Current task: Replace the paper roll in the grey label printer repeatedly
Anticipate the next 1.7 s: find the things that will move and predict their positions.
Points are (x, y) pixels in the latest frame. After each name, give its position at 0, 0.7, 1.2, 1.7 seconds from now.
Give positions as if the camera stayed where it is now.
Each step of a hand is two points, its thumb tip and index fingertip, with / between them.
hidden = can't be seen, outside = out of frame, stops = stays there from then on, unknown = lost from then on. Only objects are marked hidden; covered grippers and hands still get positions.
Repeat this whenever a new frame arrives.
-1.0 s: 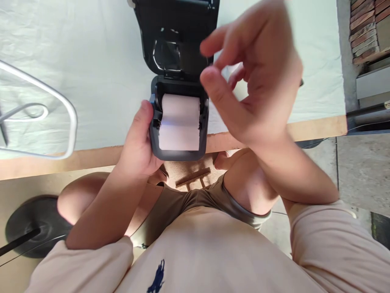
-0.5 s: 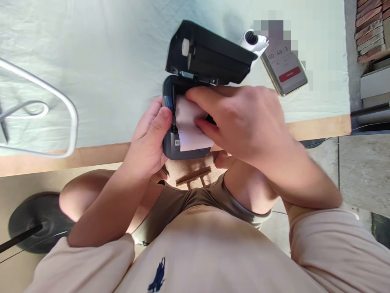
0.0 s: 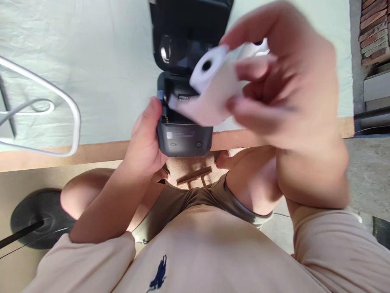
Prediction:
grey label printer: (185, 110) (162, 103) (165, 104) (176, 110)
white paper roll with narrow core: (218, 80) (209, 82) (211, 81) hidden
white paper roll with wide black core: (258, 47) (258, 47) (242, 49) hidden
left hand: (145, 86)/(182, 97) (104, 80)/(163, 88) (105, 81)/(166, 87) (132, 87)/(175, 96)
right hand: (238, 104)/(215, 58) (210, 95)/(205, 60) (237, 64)/(234, 31) (190, 89)/(173, 82)

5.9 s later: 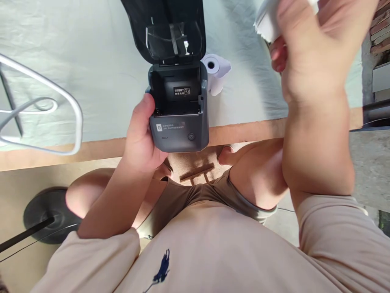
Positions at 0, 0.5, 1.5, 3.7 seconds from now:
grey label printer: (179, 104) (180, 108) (180, 110) (180, 115)
white paper roll with narrow core: (215, 72) (215, 72) (193, 99) (178, 146)
white paper roll with wide black core: (274, 18) (245, 39) stops
left hand: (148, 86)/(176, 87) (147, 95)/(170, 92) (166, 100)/(176, 97) (152, 96)/(181, 91)
right hand: outside (235, 61)/(242, 16) (205, 106)/(179, 86) (184, 121)/(181, 80)

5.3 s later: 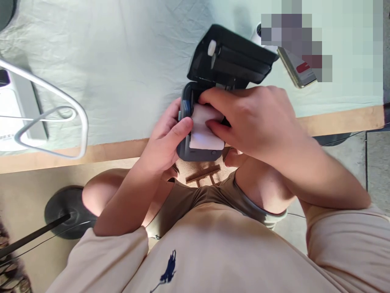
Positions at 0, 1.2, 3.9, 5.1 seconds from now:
grey label printer: (202, 118) (181, 106) (189, 122) (197, 113)
white paper roll with narrow core: (206, 124) (218, 80) stops
white paper roll with wide black core: (258, 35) (256, 44) (187, 154) (199, 113)
left hand: (190, 114)/(195, 104) (149, 97)/(174, 93) (174, 116)/(187, 104) (172, 92)/(193, 101)
right hand: (215, 121)/(207, 109) (244, 61)/(257, 24) (186, 130)/(180, 105) (223, 88)/(217, 86)

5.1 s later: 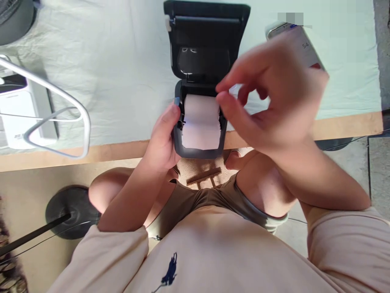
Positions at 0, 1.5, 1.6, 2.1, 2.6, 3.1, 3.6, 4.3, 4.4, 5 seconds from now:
grey label printer: (200, 116) (190, 109) (188, 107) (183, 107) (200, 117) (202, 116) (201, 117) (199, 117) (201, 118) (197, 120)
white paper roll with narrow core: (220, 85) (220, 85) (220, 85) (214, 79) (211, 100) (210, 111) (207, 106) (202, 121) (204, 124) (197, 145)
white paper roll with wide black core: (202, 116) (259, 59) (263, 59) stops
left hand: (177, 96)/(196, 105) (164, 94)/(189, 96) (159, 91)/(187, 93) (139, 94)/(174, 93) (178, 103)/(193, 102) (185, 104)/(196, 106) (183, 104)/(193, 106) (202, 136)/(182, 88) (204, 143)/(165, 77) (177, 106)/(188, 91)
right hand: (225, 94)/(220, 91) (256, 75)/(264, 36) (256, 74)/(268, 26) (220, 90)/(206, 63) (211, 96)/(205, 88) (208, 105)/(208, 103) (208, 103)/(207, 101) (230, 99)/(237, 35) (244, 78)/outside (196, 124)/(196, 90)

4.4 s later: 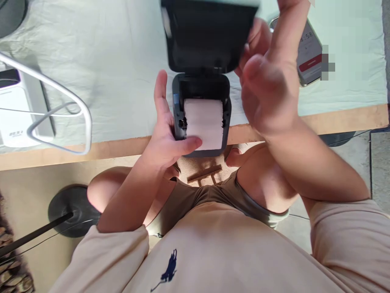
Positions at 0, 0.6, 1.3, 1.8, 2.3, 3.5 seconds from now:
grey label printer: (201, 112) (196, 114) (204, 112) (208, 115) (188, 107) (198, 111)
white paper roll with narrow core: (204, 119) (197, 141) (208, 112) (215, 118) (244, 72) hidden
white paper roll with wide black core: (264, 50) (264, 50) (264, 50) (264, 50) (264, 50) (217, 90)
left hand: (204, 137)/(163, 70) (176, 99)/(187, 83) (172, 92)/(197, 96) (189, 101)/(204, 100) (151, 83)/(189, 90) (174, 94)/(190, 97)
right hand: (246, 65)/outside (195, 117)/(195, 82) (255, 46)/(267, 61) (223, 123)/(209, 105) (224, 84)/(231, 66) (213, 111)/(220, 64)

